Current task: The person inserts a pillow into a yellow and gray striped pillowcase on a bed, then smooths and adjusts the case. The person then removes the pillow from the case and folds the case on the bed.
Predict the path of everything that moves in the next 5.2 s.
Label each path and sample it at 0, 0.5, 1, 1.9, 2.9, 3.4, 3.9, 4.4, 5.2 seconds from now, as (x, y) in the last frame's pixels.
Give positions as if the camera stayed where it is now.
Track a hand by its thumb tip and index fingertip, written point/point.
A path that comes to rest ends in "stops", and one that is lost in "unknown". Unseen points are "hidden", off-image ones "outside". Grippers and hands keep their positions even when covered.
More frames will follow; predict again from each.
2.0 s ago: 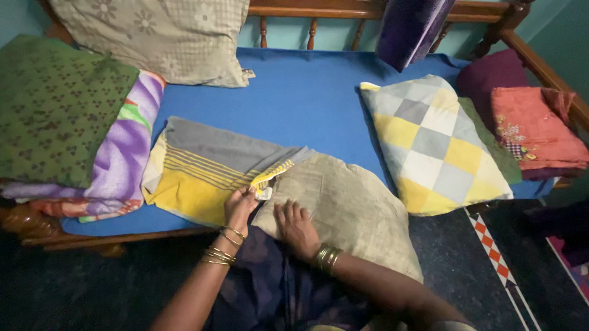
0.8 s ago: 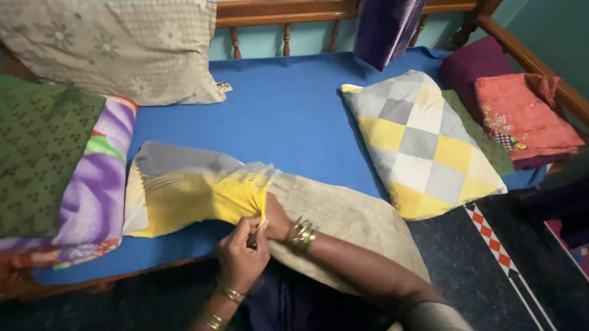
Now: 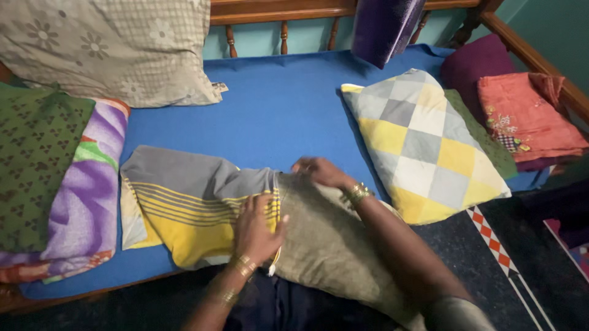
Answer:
beige pillow: (329, 241) (329, 250) (331, 239) (329, 236) (334, 241) (348, 219) (345, 220) (347, 213) (329, 234)
yellow and gray striped pillowcase: (201, 204) (203, 213) (201, 207) (197, 206) (233, 189) (246, 184) (249, 179) (241, 178) (220, 192)
left hand: (282, 219)/(269, 197) (286, 235)/(263, 205) (279, 229)/(271, 204) (278, 186)/(264, 166) (330, 200)/(327, 186) (281, 229)/(261, 220) (258, 215)/(261, 220) (265, 211)/(261, 210) (276, 217)/(269, 229)
right hand: (310, 176)/(296, 169) (309, 203)/(325, 191) (303, 181)/(309, 155) (294, 183)/(301, 168) (300, 171)/(305, 157) (288, 207)/(302, 184) (285, 243)/(284, 218) (279, 212)/(280, 190) (292, 193)/(296, 188)

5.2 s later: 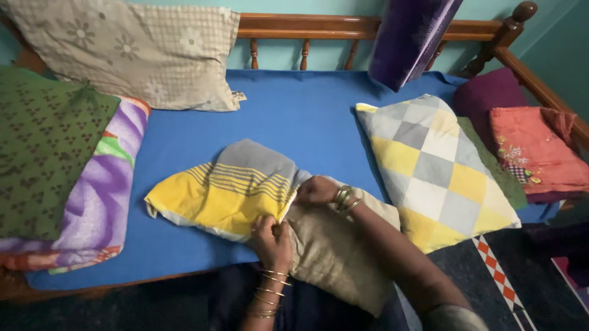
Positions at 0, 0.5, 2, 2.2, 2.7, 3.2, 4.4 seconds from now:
beige pillow: (331, 244) (324, 240) (332, 226) (325, 238) (322, 268) (328, 264) (315, 274)
yellow and gray striped pillowcase: (230, 191) (237, 192) (293, 156) (289, 160) (292, 172) (296, 179) (307, 174)
left hand: (284, 221)/(277, 232) (277, 236)/(271, 242) (297, 218)/(287, 211) (260, 226)/(263, 220) (332, 212)/(332, 198) (343, 202)/(353, 188) (264, 212)/(272, 213)
right hand: (299, 200)/(303, 195) (308, 175)/(311, 167) (361, 199)/(372, 203) (367, 221)/(385, 221) (344, 212)/(341, 207) (349, 209)/(348, 208) (363, 225)/(359, 231)

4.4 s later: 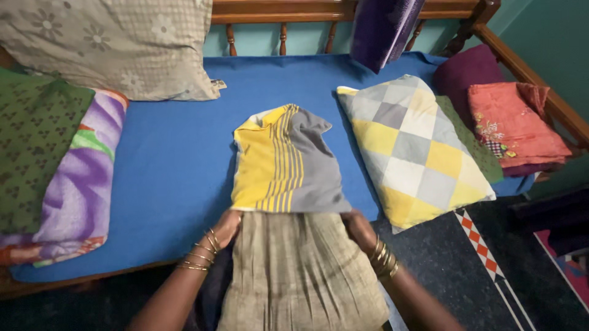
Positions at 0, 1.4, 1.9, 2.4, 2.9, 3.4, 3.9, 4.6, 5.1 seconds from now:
beige pillow: (296, 262) (306, 243) (270, 245) (284, 236) (280, 240) (281, 240) (282, 262) (269, 228) (271, 220)
yellow and gray striped pillowcase: (285, 164) (274, 156) (241, 163) (242, 153) (251, 145) (248, 150) (257, 164) (251, 146) (250, 143)
left hand: (244, 205)/(252, 205) (250, 234)/(243, 226) (213, 254)/(210, 255) (233, 206)/(228, 204) (285, 182)/(297, 174) (301, 176)/(300, 174) (327, 208)/(329, 207) (218, 204)/(215, 187) (221, 198)/(214, 201)
right hand: (343, 211)/(340, 218) (243, 158)/(249, 147) (219, 173)/(220, 162) (310, 186)/(309, 179) (297, 196)/(289, 200) (290, 187)/(280, 187) (282, 182)/(274, 182) (301, 194)/(293, 191) (315, 200)/(334, 187)

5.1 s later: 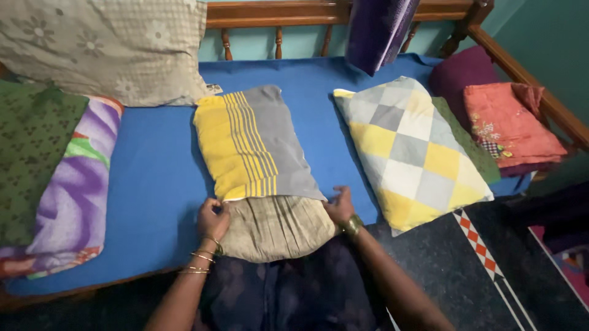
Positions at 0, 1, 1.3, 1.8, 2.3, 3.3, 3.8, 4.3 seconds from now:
beige pillow: (276, 223) (554, 316) (506, 297) (483, 313) (439, 275) (471, 319) (482, 311) hidden
yellow and gray striped pillowcase: (253, 147) (441, 328) outside (438, 319) (399, 295) outside outside (469, 315)
left hand: (226, 203)/(219, 207) (414, 229)/(422, 235) (413, 256)/(419, 261) (398, 266)/(406, 267) (380, 232)/(381, 239) (396, 268)/(402, 279) (409, 250)/(402, 262) (472, 291)/(457, 299)
right hand: (320, 202)/(337, 188) outside/(572, 306) outside outside (534, 330)/(511, 318) outside outside outside/(523, 308)

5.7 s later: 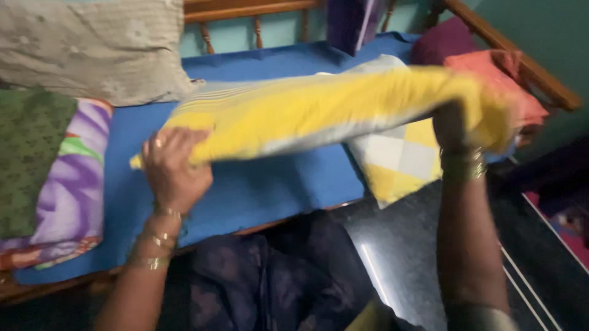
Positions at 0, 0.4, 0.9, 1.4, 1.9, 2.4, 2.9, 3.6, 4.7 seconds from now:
yellow and gray striped pillowcase: (318, 110) (248, 154) (243, 157) (261, 166) (262, 185) (270, 179) (266, 179) stops
left hand: (199, 160)/(205, 136) (183, 198)/(171, 190) (193, 167)/(186, 167) (197, 181)/(185, 166) (171, 181)/(125, 175) (184, 177)/(169, 185) (192, 170)/(176, 172) (193, 173)/(179, 172) (196, 176)/(177, 177)
right hand: (425, 108)/(441, 85) (357, 181)/(356, 176) (309, 152)/(312, 146) (322, 115)/(327, 102) (236, 164)/(245, 143) (234, 99)/(260, 70) (206, 125)/(214, 110) (289, 113)/(300, 89) (333, 167)/(343, 149)

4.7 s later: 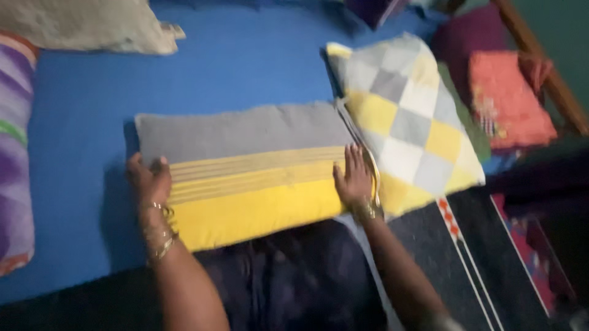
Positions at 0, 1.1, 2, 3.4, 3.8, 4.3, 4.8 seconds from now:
yellow and gray striped pillowcase: (253, 175) (261, 173) (265, 169) (255, 157) (264, 164) (260, 168) (255, 168)
left hand: (162, 156)/(135, 153) (155, 154)/(137, 153) (148, 154)/(137, 154) (136, 142)/(141, 145) (162, 129)/(158, 121) (202, 132)/(193, 122) (204, 128)/(202, 117)
right hand: (335, 166)/(349, 146) (281, 76)/(306, 46) (193, 137)/(209, 112) (173, 199)/(179, 157) (193, 126)/(213, 83) (230, 89)/(245, 60) (247, 129)/(255, 105)

